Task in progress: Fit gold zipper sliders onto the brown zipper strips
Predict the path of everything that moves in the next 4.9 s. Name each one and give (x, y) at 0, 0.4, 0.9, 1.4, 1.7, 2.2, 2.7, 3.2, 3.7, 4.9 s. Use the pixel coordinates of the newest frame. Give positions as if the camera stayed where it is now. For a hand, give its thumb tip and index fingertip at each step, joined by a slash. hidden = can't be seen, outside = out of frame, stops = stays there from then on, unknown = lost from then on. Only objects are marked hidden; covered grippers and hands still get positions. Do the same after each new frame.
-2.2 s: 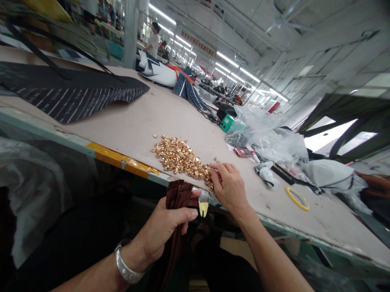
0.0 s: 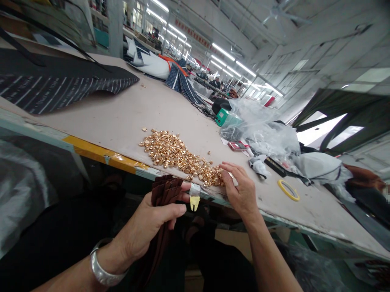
bundle of brown zipper strips: (165, 204) (154, 202) (154, 203) (153, 199) (159, 207) (161, 215) (166, 212) (170, 229) stops
gold zipper slider: hidden hidden hidden (184, 186) (188, 202) (191, 209) (192, 209) (194, 224) (194, 219) (196, 206)
left hand: (189, 206)/(189, 186) (180, 199)/(179, 192) (179, 202)/(177, 194) (178, 190)/(179, 185) (187, 207)/(181, 217) (192, 213)/(184, 223) (195, 212)/(193, 208) (194, 228)/(195, 230) (193, 226)/(187, 242) (187, 267)/(189, 250)
right hand: (225, 173)/(219, 168) (190, 185)/(187, 178) (190, 181)/(186, 182) (186, 188)/(181, 186) (189, 205)/(181, 199) (193, 216)/(190, 205) (223, 196)/(223, 190) (202, 232)/(208, 220) (199, 228)/(190, 218) (184, 240)/(184, 240)

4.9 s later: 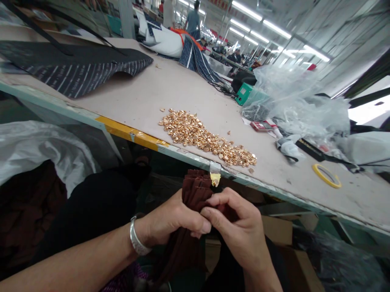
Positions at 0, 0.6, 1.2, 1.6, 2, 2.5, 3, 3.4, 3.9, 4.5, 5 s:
bundle of brown zipper strips: (194, 199) (190, 191) (190, 194) (190, 185) (192, 183) (193, 182) (194, 180) (193, 180) (192, 184) (193, 188) (193, 190)
brown zipper strip: hidden hidden (210, 213) (208, 213) (208, 211) (208, 212) (208, 208) (210, 200) (213, 201) (233, 202) (258, 178)
gold zipper slider: (215, 182) (215, 182) (215, 182) (215, 182) (215, 182) (215, 182) (215, 182) (216, 183) (216, 182) (236, 199) hidden
left hand: (209, 231)/(210, 217) (215, 196)/(208, 198) (215, 191)/(205, 200) (214, 189)/(204, 200) (215, 188)/(207, 198) (217, 187)/(210, 195) (217, 185)/(213, 194) (217, 180)/(206, 192) (214, 175)/(207, 190) (218, 192)/(210, 201) (216, 191)/(210, 199)
right hand: (205, 209)/(205, 209) (214, 197)/(214, 200) (212, 198)/(214, 203) (222, 191)/(227, 202) (220, 189)/(224, 201) (220, 187)/(224, 200) (217, 184)/(220, 197) (222, 182)/(220, 192) (221, 167)/(221, 178) (244, 177)/(237, 185) (249, 169)/(249, 173)

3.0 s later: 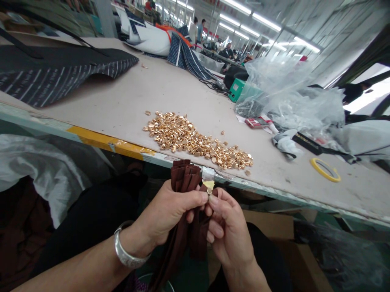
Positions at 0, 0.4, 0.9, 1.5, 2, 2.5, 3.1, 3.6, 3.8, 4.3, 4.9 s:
bundle of brown zipper strips: (183, 192) (183, 191) (182, 196) (183, 201) (184, 203) (181, 206) (181, 204) (188, 209) (188, 208) (180, 204) (179, 205)
brown zipper strip: (200, 223) (203, 214) (206, 215) (228, 215) (256, 181) (233, 216) (227, 214) (235, 218) (241, 220) (235, 227) (238, 213)
gold zipper slider: (210, 191) (210, 191) (210, 190) (232, 209) hidden hidden hidden hidden hidden hidden hidden
gold zipper slider: hidden hidden hidden hidden hidden (209, 203) (206, 192) stops
left hand: (210, 196)/(206, 207) (210, 189)/(198, 204) (206, 185)/(199, 201) (211, 204)/(204, 214) (209, 202)/(204, 210) (210, 202)/(206, 207) (209, 195)/(204, 200) (214, 234)/(204, 236) (215, 232)/(209, 224) (210, 205)/(202, 215) (208, 201)/(199, 215)
right hand: (210, 194)/(214, 207) (216, 191)/(215, 202) (213, 174)/(214, 187) (239, 185)/(232, 194) (245, 173)/(246, 176) (213, 206)/(211, 201) (211, 200)/(202, 191) (206, 211)/(207, 207) (210, 210)/(212, 220) (211, 215)/(207, 214) (215, 205)/(212, 211)

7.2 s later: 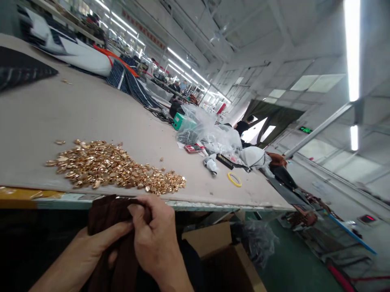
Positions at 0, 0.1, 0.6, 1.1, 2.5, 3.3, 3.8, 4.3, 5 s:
bundle of brown zipper strips: (105, 225) (113, 225) (112, 235) (106, 245) (101, 249) (98, 253) (103, 253) (85, 260) (100, 256)
small bunch of brown zipper strips with sliders: hidden hidden (150, 218) (174, 201) (169, 231) (160, 223) (145, 256) (168, 240) (164, 250)
brown zipper strip: hidden hidden hidden hidden hidden hidden hidden (116, 286) (122, 275)
gold zipper slider: hidden hidden hidden hidden (149, 224) (140, 217) (143, 223) stops
left hand: (142, 221)/(135, 231) (145, 222)/(136, 231) (146, 242)/(133, 246) (138, 237)/(134, 241) (130, 247)/(129, 248) (128, 273)/(122, 258) (136, 273)/(135, 247) (128, 239)/(119, 251) (137, 244)/(129, 261)
right hand: (140, 206)/(128, 206) (141, 211)/(130, 214) (140, 212)/(138, 230) (161, 196)/(164, 189) (151, 223)/(148, 222) (138, 221)/(138, 224) (115, 258)/(119, 255) (139, 249)/(141, 240) (136, 253)/(132, 258)

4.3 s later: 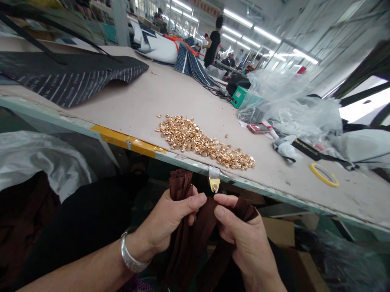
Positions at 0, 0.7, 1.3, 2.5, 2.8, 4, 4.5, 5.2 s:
bundle of brown zipper strips: (180, 200) (189, 201) (188, 199) (192, 184) (194, 183) (197, 181) (194, 183) (192, 189)
small bunch of brown zipper strips with sliders: (244, 211) (240, 218) (239, 209) (238, 196) (239, 197) (238, 196) (238, 195) (236, 172)
brown zipper strip: (202, 227) (206, 221) (210, 216) (208, 215) (208, 215) (208, 214) (209, 209) (214, 204)
left hand: (208, 196)/(200, 203) (215, 203)/(209, 214) (213, 196)/(204, 208) (214, 195)/(207, 200) (214, 196)/(210, 201) (217, 193)/(215, 199) (217, 189)/(209, 198) (217, 179)/(209, 194)
right hand: (218, 207)/(215, 201) (214, 210)/(211, 212) (219, 203)/(220, 213) (221, 192)/(225, 203) (221, 193)/(225, 203) (221, 191)/(224, 202) (223, 187)/(223, 199) (225, 161)/(226, 170)

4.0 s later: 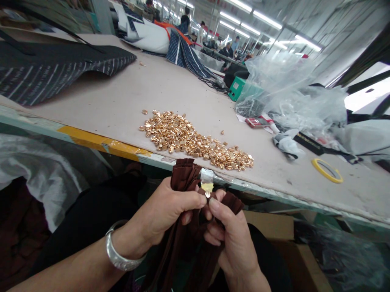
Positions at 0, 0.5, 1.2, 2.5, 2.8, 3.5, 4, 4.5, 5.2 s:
bundle of brown zipper strips: (184, 188) (182, 190) (179, 198) (179, 204) (180, 206) (178, 207) (176, 208) (181, 213) (174, 206)
small bunch of brown zipper strips with sliders: (232, 204) (232, 203) (230, 176) (235, 178) (238, 204) (228, 229) (228, 213) (228, 230) (231, 230)
brown zipper strip: (197, 227) (198, 221) (204, 215) hidden hidden hidden hidden hidden hidden
gold zipper slider: hidden hidden hidden hidden (215, 190) (201, 207) (205, 195) stops
left hand: (207, 202)/(204, 209) (208, 197)/(198, 208) (207, 184)/(199, 203) (207, 207)/(200, 214) (208, 206)/(205, 214) (203, 210)/(202, 214) (200, 224)/(198, 222) (199, 257)/(197, 240) (204, 208)/(198, 218)
right hand: (212, 199)/(217, 210) (214, 195)/(215, 207) (218, 164)/(219, 174) (222, 175)/(224, 178) (220, 197)/(218, 193) (208, 210)/(206, 212) (205, 200)/(208, 202) (193, 228)/(200, 235) (204, 218)/(202, 225)

